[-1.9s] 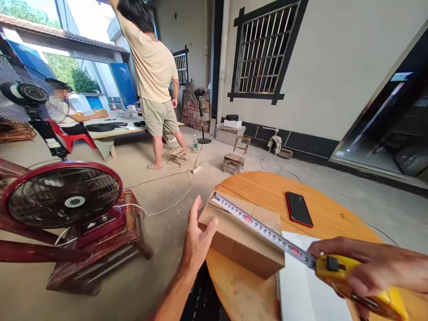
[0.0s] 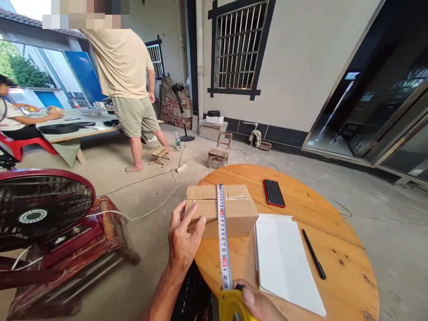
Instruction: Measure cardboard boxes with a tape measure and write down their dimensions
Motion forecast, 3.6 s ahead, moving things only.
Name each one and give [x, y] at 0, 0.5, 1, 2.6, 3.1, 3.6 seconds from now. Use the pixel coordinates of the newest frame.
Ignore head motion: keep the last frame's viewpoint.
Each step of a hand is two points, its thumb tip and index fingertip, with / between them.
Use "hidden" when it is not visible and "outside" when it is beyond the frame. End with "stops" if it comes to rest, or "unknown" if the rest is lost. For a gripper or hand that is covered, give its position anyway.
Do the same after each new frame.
yellow tape measure: hidden [245, 305] [266, 245] [241, 300] [245, 305] [249, 309]

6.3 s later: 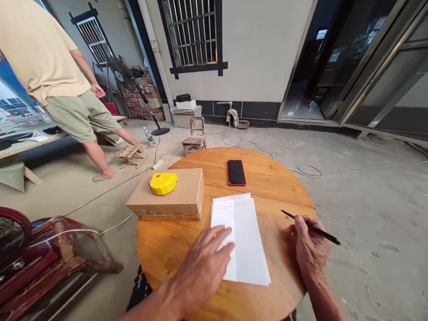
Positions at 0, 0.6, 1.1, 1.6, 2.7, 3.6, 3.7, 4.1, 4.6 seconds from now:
black pen: [311, 227] [305, 224] [287, 216] [266, 208] [249, 206] stops
left hand: [222, 261]/[231, 256] [166, 302]/[178, 289] [151, 310]/[140, 287] [204, 267]/[218, 255] [235, 237]/[234, 225] stops
right hand: [299, 216]/[298, 220] [294, 214]/[290, 214] unknown

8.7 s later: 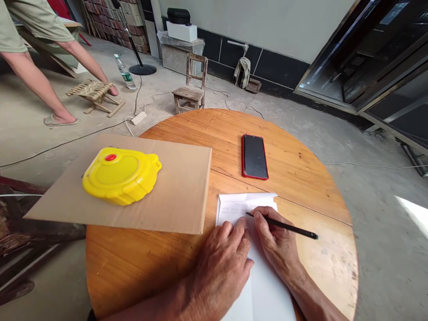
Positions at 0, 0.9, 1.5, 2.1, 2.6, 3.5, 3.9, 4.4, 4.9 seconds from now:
black pen: [282, 225] [288, 224] [284, 224] [284, 224] [285, 229] [276, 227] [290, 242] [299, 248] [299, 248]
left hand: [249, 257]/[251, 237] [249, 258]/[251, 234] [249, 257]/[251, 233] [248, 258]/[250, 234] [249, 258]/[251, 235] [220, 319]/[234, 282] [221, 316]/[235, 286] outside/[236, 290] outside/[86, 297]
right hand: [256, 212]/[251, 217] [260, 211]/[256, 217] [257, 212]/[253, 217] [259, 213]/[254, 219] [261, 210]/[257, 203] [270, 218]/[258, 205] [306, 237]/[289, 219] [274, 266]/[260, 257] [143, 227]/[150, 179]

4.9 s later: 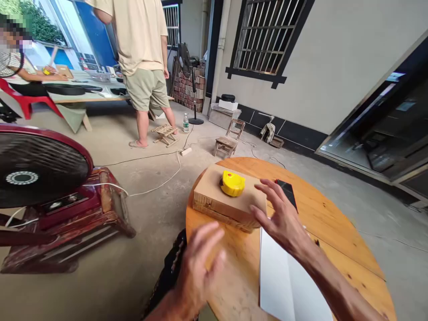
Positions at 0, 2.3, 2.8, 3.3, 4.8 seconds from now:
brown cardboard box: [229, 199] [229, 199] [229, 199] [229, 199] [233, 216]
yellow tape measure: [233, 183] hidden hidden [337, 274] hidden

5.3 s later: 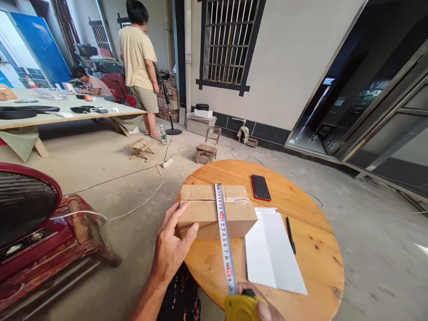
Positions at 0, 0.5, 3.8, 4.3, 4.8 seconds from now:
brown cardboard box: [217, 210] [214, 211] [247, 208] stops
yellow tape measure: hidden [280, 266] [240, 307] [217, 203] [208, 188]
left hand: [193, 222]/[188, 204] [190, 228]/[175, 210] [191, 255]/[187, 244] [207, 236]/[203, 211] [196, 214]/[193, 195]

